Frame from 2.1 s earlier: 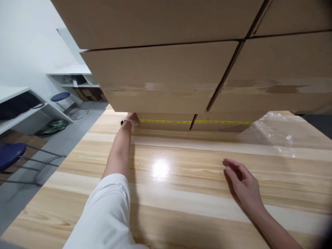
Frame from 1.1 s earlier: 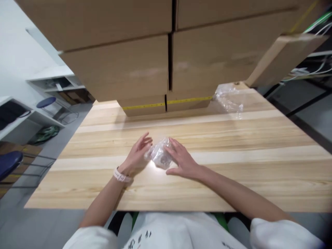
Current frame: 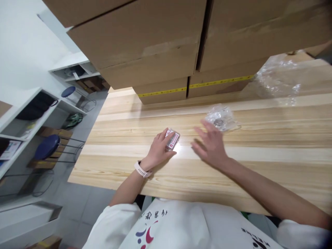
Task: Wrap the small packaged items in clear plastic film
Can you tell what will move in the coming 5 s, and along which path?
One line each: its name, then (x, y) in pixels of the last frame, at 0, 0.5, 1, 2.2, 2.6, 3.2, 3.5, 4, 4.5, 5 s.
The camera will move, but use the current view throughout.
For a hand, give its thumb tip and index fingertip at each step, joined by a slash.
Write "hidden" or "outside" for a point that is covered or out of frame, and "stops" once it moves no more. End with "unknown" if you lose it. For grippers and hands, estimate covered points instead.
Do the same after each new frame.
small red and white box: (173, 140) (176, 143) (190, 141) (195, 145) (199, 142) (196, 148) (196, 156) (195, 149) (198, 141) (203, 143)
clear plastic film sheet: (173, 138) (175, 144) (177, 143) (200, 146) (197, 144) (199, 151) (195, 156) (193, 161) (191, 157) (190, 157)
left hand: (177, 151)/(177, 133) (170, 137)/(175, 138) (167, 138)/(165, 134) (159, 133)/(153, 128) (180, 142)/(182, 139) (187, 158)/(187, 163) (186, 165)/(186, 171) (177, 164)/(179, 168) (173, 162)/(174, 166) (156, 157)/(157, 160)
right hand: (194, 141)/(194, 126) (182, 147)/(181, 141) (191, 144)/(188, 130) (252, 147)/(255, 144) (219, 149)/(217, 144) (219, 164)/(218, 168) (207, 167)/(203, 161) (196, 152)/(191, 150) (198, 153)/(193, 144) (214, 141)/(208, 136)

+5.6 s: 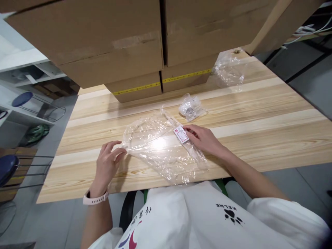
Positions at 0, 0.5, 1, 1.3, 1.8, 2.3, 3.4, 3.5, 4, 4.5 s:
small red and white box: (181, 134) (181, 129) (187, 131) (191, 133) (191, 133) (191, 133) (184, 137) (183, 138) (180, 152) (186, 162)
clear plastic film sheet: (164, 147) (161, 143) (162, 147) (166, 148) (165, 149) (162, 149) (160, 152) (160, 154) (160, 156) (177, 156)
left hand: (123, 150)/(125, 153) (119, 148)/(120, 150) (113, 147)/(116, 142) (150, 165)/(149, 166) (156, 168)/(155, 147) unknown
right hand: (188, 132)/(182, 129) (183, 139)/(177, 134) (196, 138)/(193, 129) (211, 134)/(204, 133) (202, 121)/(200, 125) (203, 130)/(206, 134) (192, 134)/(193, 130) (183, 141)/(184, 133) (183, 156)/(171, 138) (187, 159)/(181, 147)

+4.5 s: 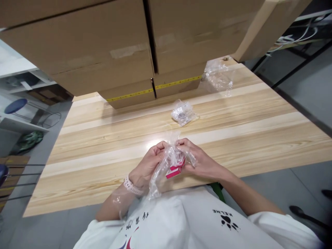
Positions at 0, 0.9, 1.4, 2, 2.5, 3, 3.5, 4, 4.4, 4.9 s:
small red and white box: (175, 168) (229, 77) hidden hidden hidden hidden hidden hidden hidden hidden
clear plastic film sheet: (167, 163) (217, 75) hidden hidden hidden hidden hidden hidden hidden hidden
small round shiny item: (182, 115) (182, 115) (182, 115) (182, 115) (163, 131) (162, 140) (161, 140) (159, 133) (156, 136) (170, 153)
clear plastic film sheet: (184, 113) (184, 113) (184, 113) (184, 113) (163, 129) (162, 139) (170, 133) (163, 129) (151, 135) (159, 153)
left hand: (172, 153)/(167, 154) (166, 142)/(166, 143) (166, 139)/(166, 143) (167, 140)/(167, 143) (157, 134)/(163, 132) (163, 141)/(161, 134) (157, 138)/(153, 131) (169, 145)/(158, 132) (129, 134)/(126, 136) (129, 146)/(123, 138)
right hand: (178, 165)/(171, 153) (226, 79)/(237, 74) unknown

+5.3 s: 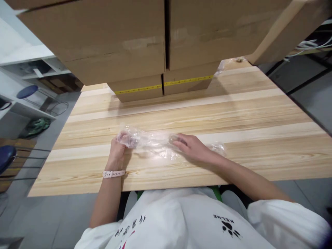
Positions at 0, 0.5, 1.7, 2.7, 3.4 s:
small round shiny item: (175, 141) (184, 136) (196, 135) (240, 116) (213, 148)
clear plastic film sheet: (161, 143) (169, 139) (176, 149) (183, 145) (180, 154)
left hand: (132, 137)/(128, 136) (166, 151)/(167, 144) (176, 169)/(177, 140) (173, 159)/(175, 140) (189, 137)/(185, 139)
right hand: (173, 141)/(170, 142) (191, 147)/(191, 138) (190, 140)/(188, 131) (247, 108)/(238, 112) (211, 153)/(205, 146)

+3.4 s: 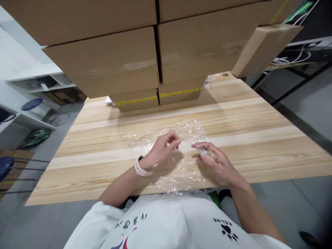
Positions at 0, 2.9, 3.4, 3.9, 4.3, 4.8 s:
purple and silver packet: hidden hidden hidden (108, 111) (128, 130) (160, 119)
clear plastic film sheet: hidden hidden hidden hidden (129, 130) (161, 120)
white item wrapped in film: hidden hidden hidden hidden (126, 137) (155, 128)
left hand: (181, 141)/(178, 144) (101, 107)/(96, 103) unknown
right hand: (201, 156)/(196, 150) (196, 121)/(198, 117) (185, 125)/(186, 124) (185, 126)/(185, 126) (181, 127)/(180, 127) (183, 126)/(180, 126)

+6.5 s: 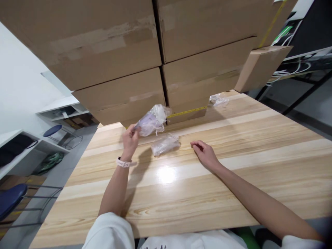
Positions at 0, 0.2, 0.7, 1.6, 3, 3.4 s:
purple and silver packet: (151, 121) (175, 152) (181, 168) (188, 167) (184, 198) (177, 195)
clear plastic film sheet: (154, 120) (177, 151) (185, 168) (175, 164) (178, 179) (173, 186)
left hand: (141, 129)/(142, 128) (158, 149)/(159, 148) (174, 169)/(172, 153) (163, 175)/(170, 172) (177, 206)/(180, 185) (177, 234)/(174, 236)
right hand: (194, 145)/(191, 144) (199, 140)/(193, 143) (189, 162)/(186, 156) (203, 159)/(201, 154) (191, 186)/(192, 184) (188, 214)/(182, 212)

